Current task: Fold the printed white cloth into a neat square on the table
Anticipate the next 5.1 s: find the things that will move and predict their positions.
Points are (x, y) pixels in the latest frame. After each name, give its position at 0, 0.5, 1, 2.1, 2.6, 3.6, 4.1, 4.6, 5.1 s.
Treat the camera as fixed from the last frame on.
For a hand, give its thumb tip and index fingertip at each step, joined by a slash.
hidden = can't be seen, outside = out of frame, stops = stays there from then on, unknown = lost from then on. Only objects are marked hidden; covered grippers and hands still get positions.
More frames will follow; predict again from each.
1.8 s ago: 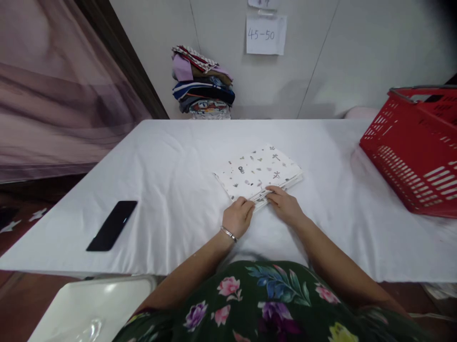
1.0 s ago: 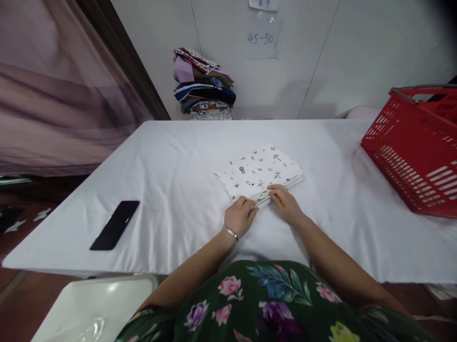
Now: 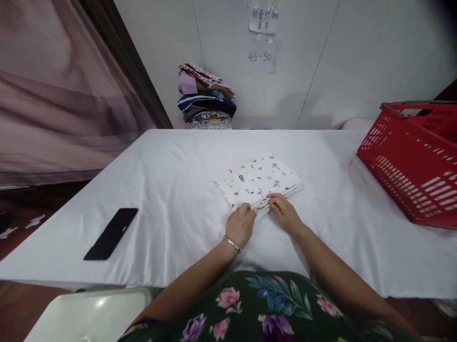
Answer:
left hand: (253, 216)/(254, 216) (255, 217)/(258, 217) (254, 214)/(257, 217) (254, 219)/(256, 215) (249, 222)/(250, 223) (263, 219)/(263, 201) stops
right hand: (272, 204)/(269, 207) (272, 210)/(268, 201) (270, 208)/(263, 202) (267, 212)/(258, 208) (266, 211)/(257, 208) (303, 174)/(301, 184) (295, 178)/(299, 184) (298, 177)/(299, 180) (295, 181)/(295, 187)

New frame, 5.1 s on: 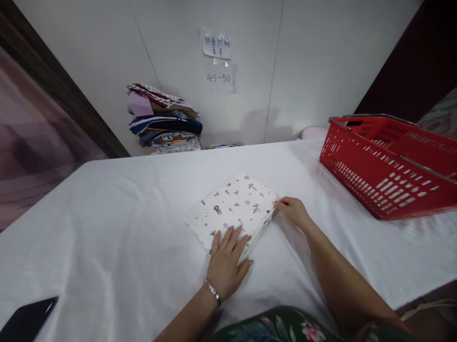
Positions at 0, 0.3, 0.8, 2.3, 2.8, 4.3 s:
left hand: (248, 259)/(249, 238) (247, 259)/(249, 238) (247, 259)/(249, 238) (246, 260)/(250, 239) (249, 261)/(251, 240) (257, 218)/(257, 222)
right hand: (276, 202)/(277, 208) (271, 204)/(273, 210) (274, 203)/(282, 210) (277, 196)/(279, 201) (280, 195)/(281, 197) (274, 206)/(267, 206)

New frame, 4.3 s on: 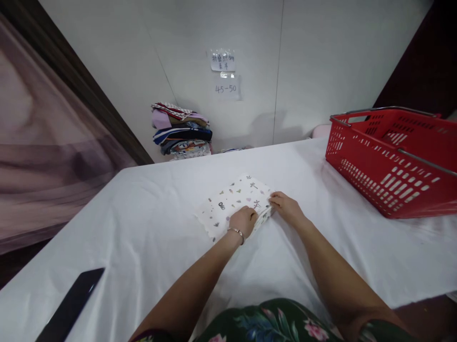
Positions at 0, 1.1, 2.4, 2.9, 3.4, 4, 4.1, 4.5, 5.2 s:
printed white cloth: (235, 206) (235, 206) (233, 207) (232, 209) (224, 214) stops
left hand: (256, 214)/(256, 218) (260, 218)/(257, 220) (262, 222)/(262, 222) (252, 222)/(251, 217) (240, 239)/(238, 222) (247, 246)/(246, 227) stops
right hand: (273, 203)/(266, 203) (278, 204)/(270, 205) (273, 200)/(271, 192) (261, 210)/(260, 201) (261, 210)/(259, 202) (235, 189)/(236, 179) (237, 189)/(238, 180) (216, 198)/(215, 186) (186, 228)/(186, 212)

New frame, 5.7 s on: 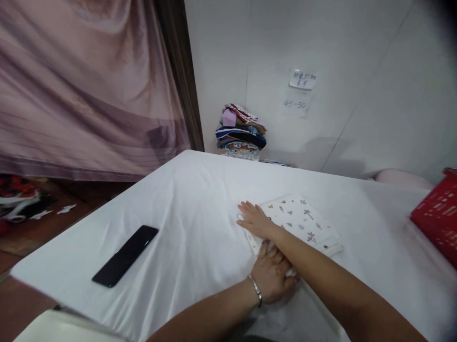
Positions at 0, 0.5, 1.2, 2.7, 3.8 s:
printed white cloth: (293, 231) (293, 231) (293, 231) (272, 216) (273, 228)
right hand: (239, 221)/(239, 206) (284, 210)/(286, 200) (294, 208)/(293, 202) (300, 215)/(301, 212) (303, 232)/(307, 215)

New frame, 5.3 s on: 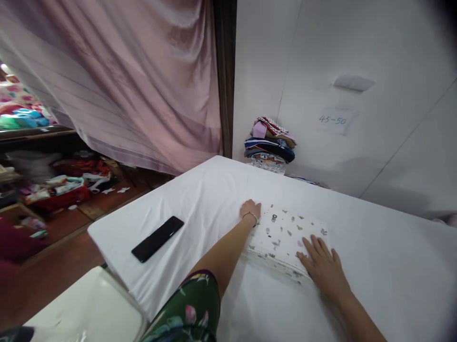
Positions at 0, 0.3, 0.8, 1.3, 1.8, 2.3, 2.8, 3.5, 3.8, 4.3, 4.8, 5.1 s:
left hand: (259, 203)/(254, 205) (260, 204)/(255, 206) (274, 218)/(265, 206) (277, 235)/(269, 218) (277, 235)/(269, 218) (277, 236)/(269, 219) (275, 216)/(264, 204) (272, 241)/(270, 227) (267, 237)/(268, 229) (265, 257)/(266, 249) (271, 257)/(272, 254) (271, 252)/(271, 255)
right hand: (302, 256)/(304, 240) (302, 256)/(303, 241) (302, 255)/(303, 240) (300, 252)/(303, 238) (290, 231)/(294, 220) (306, 233)/(310, 224) (305, 233)/(309, 223) (295, 264)/(296, 247) (301, 268)/(297, 252) (309, 278)/(303, 267) (305, 273)/(299, 266) (305, 271)/(299, 266)

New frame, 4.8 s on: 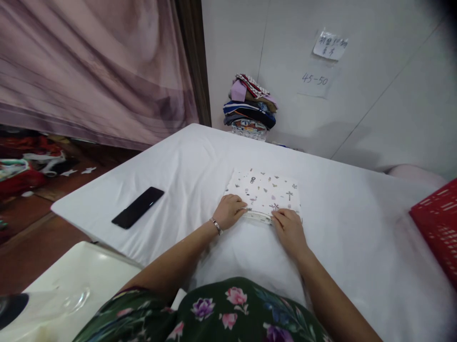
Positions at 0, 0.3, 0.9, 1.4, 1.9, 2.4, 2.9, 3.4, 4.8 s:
left hand: (247, 210)/(248, 208) (247, 207)/(247, 209) (247, 212)/(247, 212) (246, 215)/(247, 210) (240, 212)/(246, 207) (238, 213)/(246, 209) (232, 214)/(239, 209) (242, 202)/(237, 208) (244, 207)/(243, 194)
right hand: (274, 218)/(270, 214) (274, 216)/(270, 214) (274, 221)/(270, 217) (274, 222)/(270, 217) (276, 225)/(270, 214) (276, 224)/(270, 214) (275, 227)/(269, 216) (283, 224)/(282, 225) (245, 216)/(249, 200)

